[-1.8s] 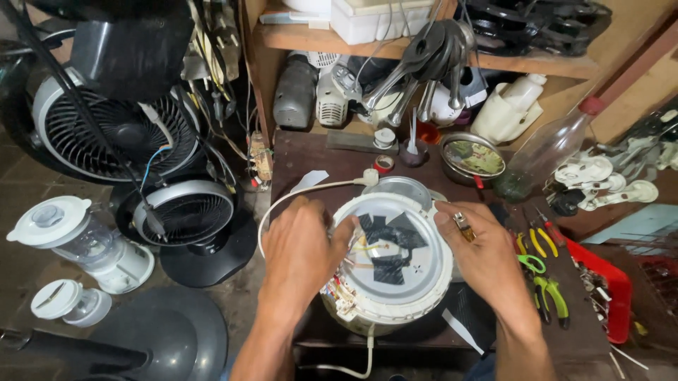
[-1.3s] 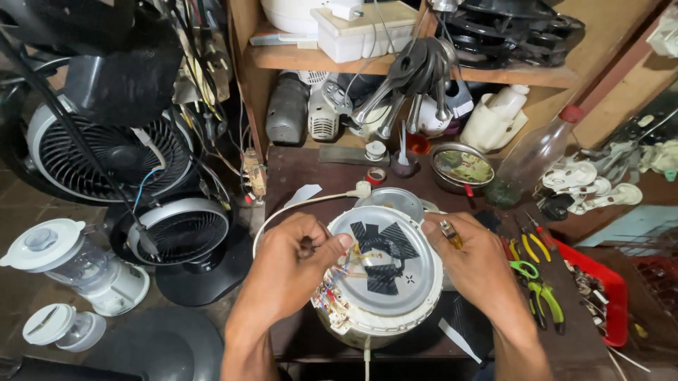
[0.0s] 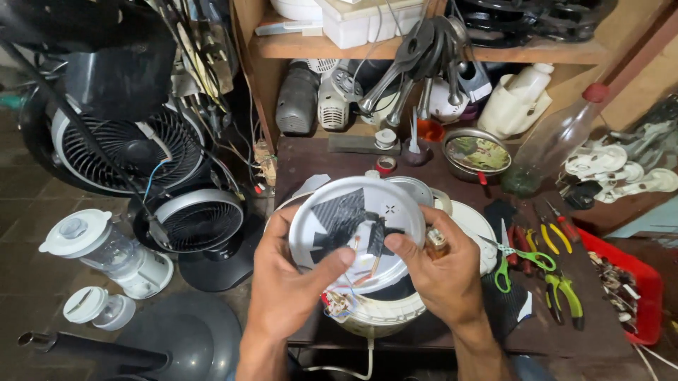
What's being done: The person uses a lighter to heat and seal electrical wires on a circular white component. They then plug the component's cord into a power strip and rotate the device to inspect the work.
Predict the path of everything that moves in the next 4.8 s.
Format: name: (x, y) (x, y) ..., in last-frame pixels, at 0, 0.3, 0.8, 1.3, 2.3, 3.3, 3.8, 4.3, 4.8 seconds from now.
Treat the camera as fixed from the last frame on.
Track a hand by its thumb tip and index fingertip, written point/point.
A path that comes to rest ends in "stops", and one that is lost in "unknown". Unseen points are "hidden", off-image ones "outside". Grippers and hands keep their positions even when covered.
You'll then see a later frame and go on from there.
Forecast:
round silver plate with black tape and wires: (358, 234) (348, 242) (346, 243) (334, 237) (370, 258) (344, 240) (359, 250) (356, 248) (367, 249)
amber lighter: (436, 246) (434, 251) (433, 251) (449, 237) (449, 228) (391, 271) (395, 268) (426, 257) (418, 257)
left hand: (350, 251)/(322, 214) (361, 245)/(296, 203) (348, 242)/(286, 209) (318, 239)/(308, 230) (351, 276)/(356, 265) (322, 252)/(310, 250) (339, 267)/(332, 253) (331, 262)/(322, 261) (341, 271)/(334, 262)
right hand: (390, 239)/(401, 212) (390, 243)/(392, 228) (382, 246)/(391, 240) (413, 229)/(442, 186) (374, 240)/(414, 181) (381, 276)/(379, 237) (388, 273)/(394, 259) (383, 252)/(428, 219) (386, 244)/(397, 233)

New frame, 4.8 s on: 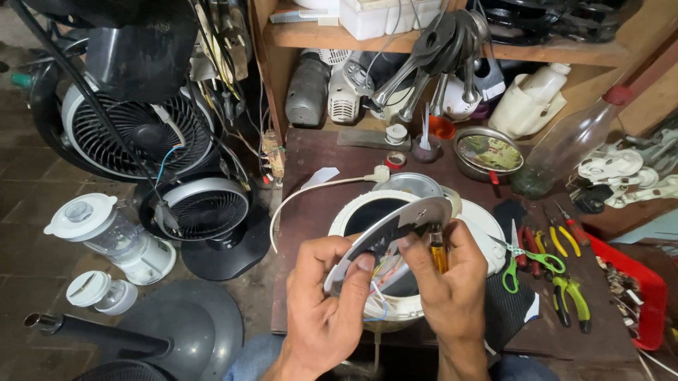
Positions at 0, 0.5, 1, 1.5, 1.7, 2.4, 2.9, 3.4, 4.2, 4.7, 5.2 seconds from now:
round silver plate with black tape and wires: (388, 242) (373, 232) (370, 227) (361, 225) (360, 225) (375, 229) (372, 232) (380, 236) (363, 227) (375, 231) (370, 228)
amber lighter: (438, 253) (411, 290) (408, 309) (421, 265) (420, 264) (423, 268) (468, 262) (459, 235) (430, 269) (415, 275) (410, 296)
left hand: (364, 264)/(356, 254) (347, 252)/(338, 248) (341, 235)/(331, 237) (331, 222)/(319, 208) (331, 218)/(321, 201) (350, 242)/(339, 224) (344, 239)/(332, 223) (353, 238)/(344, 228) (338, 237)/(326, 224) (347, 245)/(338, 229) (342, 242)/(334, 227)
right hand: (406, 239)/(415, 228) (388, 275)/(390, 233) (380, 301)/(382, 240) (406, 269)/(413, 227) (402, 264)/(405, 231) (404, 265)/(415, 249) (443, 253)/(472, 230) (414, 223)/(444, 213) (415, 274)/(425, 236) (396, 271)/(405, 257) (391, 292)/(390, 235)

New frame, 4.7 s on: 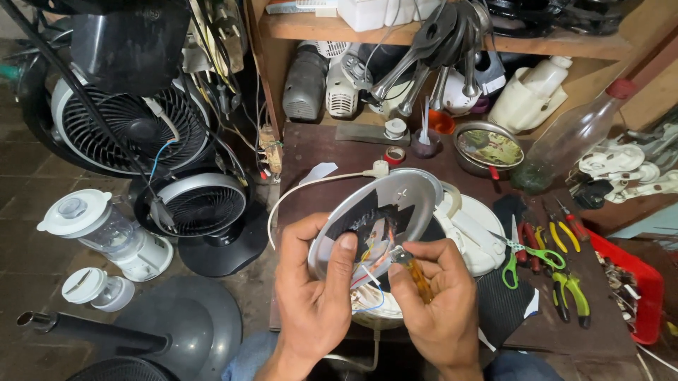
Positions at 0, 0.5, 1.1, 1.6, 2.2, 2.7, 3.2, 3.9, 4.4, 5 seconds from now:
round silver plate with black tape and wires: (373, 229) (368, 225) (370, 224) (364, 225) (373, 226) (377, 223) (386, 225) (387, 231) (389, 234) (393, 235)
amber lighter: (414, 273) (409, 295) (416, 280) (422, 268) (424, 267) (431, 275) (430, 273) (405, 276) (392, 274) (386, 280)
left hand: (344, 243)/(335, 227) (340, 240)/(331, 224) (331, 223)/(337, 211) (313, 220)/(327, 201) (314, 214)/(331, 200) (321, 215)/(334, 196) (332, 221)/(354, 199) (332, 222)/(363, 196) (331, 226)/(362, 198) (338, 235)/(370, 200)
right hand: (395, 268)/(404, 255) (389, 290)/(388, 232) (402, 284)/(389, 239) (427, 274)/(409, 244) (424, 274)/(414, 241) (390, 273)/(422, 233) (395, 272)/(420, 230) (411, 267)/(396, 244) (402, 274)/(387, 255) (393, 284)/(390, 277)

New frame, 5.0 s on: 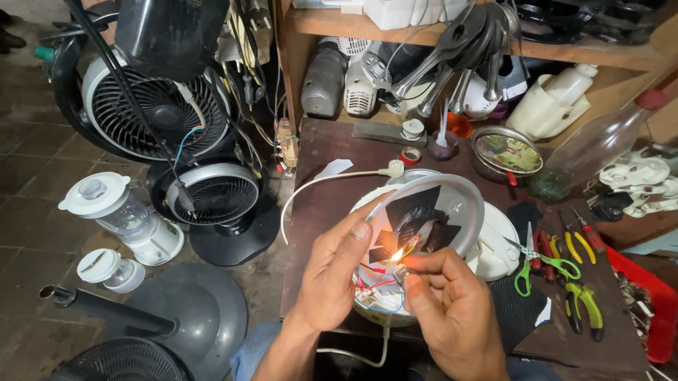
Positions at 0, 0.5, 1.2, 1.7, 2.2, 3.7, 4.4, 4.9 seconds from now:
round silver plate with black tape and wires: (418, 229) (417, 228) (415, 239) (409, 250) (413, 257) (427, 242) (427, 237) (419, 227)
amber lighter: (403, 275) (423, 260) (507, 250) (484, 266) (504, 277) (505, 263) (509, 237) (494, 234)
left hand: (365, 225)/(396, 194) (365, 222)/(392, 191) (357, 206)/(384, 203) (361, 208)/(376, 193) (366, 210)/(381, 193) (387, 242)/(400, 213) (387, 242)/(401, 215) (379, 227)/(392, 208)
right hand: (410, 279)/(407, 272) (430, 273)/(428, 246) (502, 263)/(515, 240) (486, 275)/(482, 239) (505, 272)/(504, 235) (450, 256)/(521, 227) (420, 242)/(512, 200) (408, 245)/(498, 197)

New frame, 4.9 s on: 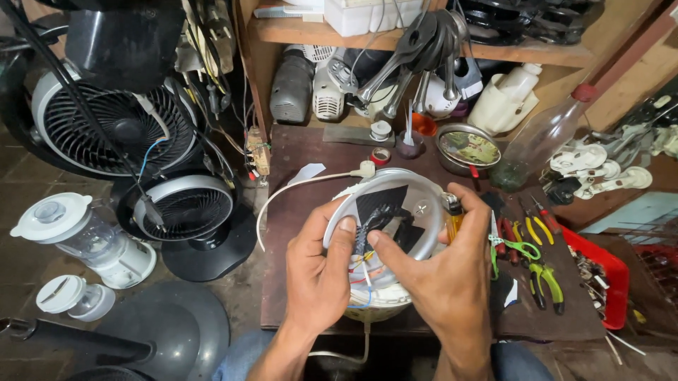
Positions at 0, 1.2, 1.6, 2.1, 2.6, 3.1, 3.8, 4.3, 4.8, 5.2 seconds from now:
round silver plate with black tape and wires: (386, 220) (384, 211) (384, 211) (381, 210) (379, 208) (384, 212) (373, 222) (391, 220) (394, 217) (388, 215)
amber lighter: (453, 221) (389, 263) (389, 264) (391, 273) (377, 295) (388, 302) (471, 285) (463, 237) (461, 249) (463, 261)
left hand: (348, 223)/(359, 205) (324, 224)/(346, 199) (325, 223)/(346, 198) (322, 223)/(342, 195) (329, 226)/(344, 194) (328, 225)/(343, 197) (316, 197)/(335, 192) (331, 188)/(335, 176) (321, 198)/(334, 189) (339, 206)/(337, 184)
right hand: (377, 239)/(455, 187) (372, 259)/(380, 243) (372, 259)/(381, 244) (387, 282)/(376, 221) (374, 271)/(361, 222) (382, 278)/(363, 235) (483, 270)/(455, 235) (437, 231)/(445, 219) (437, 242)/(454, 232) (434, 255)/(443, 229)

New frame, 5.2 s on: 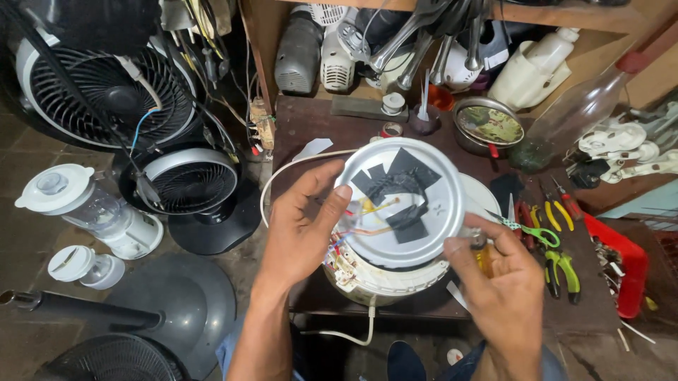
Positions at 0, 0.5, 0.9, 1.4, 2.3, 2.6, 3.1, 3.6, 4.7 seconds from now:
round silver plate with black tape and wires: (399, 201) (398, 207) (398, 207) (400, 210) (400, 214) stops
amber lighter: (481, 254) (484, 244) (465, 265) (469, 268) (466, 271) (465, 273) (466, 276) (470, 274) (535, 298)
left hand: (345, 191)/(344, 165) (324, 175)/(346, 159) (317, 177)/(350, 164) (320, 179)/(351, 159) (318, 180)/(348, 163) (321, 188)/(353, 170) (322, 201)/(359, 180) (332, 218)/(369, 181) (223, 165)/(240, 171)
right hand: (449, 246)/(460, 218) (449, 241)/(465, 218) (430, 257)/(457, 238) (429, 255)/(462, 228) (428, 255)/(457, 231) (426, 257)/(450, 238) (424, 262)/(451, 241) (431, 261)/(447, 240) (509, 270)/(519, 275)

